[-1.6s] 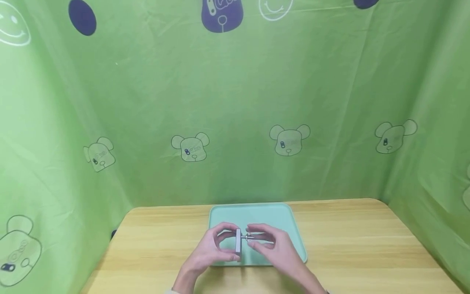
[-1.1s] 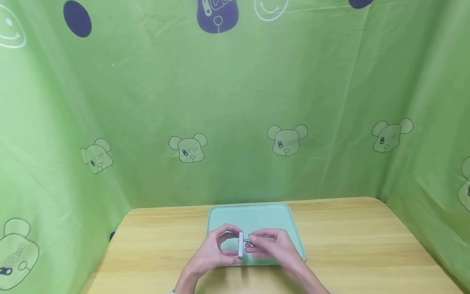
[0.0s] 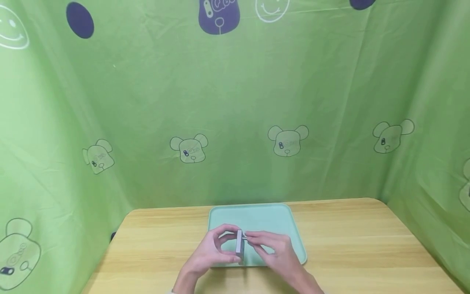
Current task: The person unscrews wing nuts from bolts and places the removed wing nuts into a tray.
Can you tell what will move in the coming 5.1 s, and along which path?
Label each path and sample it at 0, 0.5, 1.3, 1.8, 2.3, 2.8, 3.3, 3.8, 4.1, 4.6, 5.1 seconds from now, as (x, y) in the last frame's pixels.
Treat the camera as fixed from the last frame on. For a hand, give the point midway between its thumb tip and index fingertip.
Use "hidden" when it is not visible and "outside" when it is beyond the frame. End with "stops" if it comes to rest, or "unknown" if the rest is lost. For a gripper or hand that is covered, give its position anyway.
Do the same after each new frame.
right hand: (259, 240) (259, 240) (263, 236) (261, 240) (259, 240) (259, 241) (263, 229) (262, 236) (261, 237) (259, 236) (258, 241)

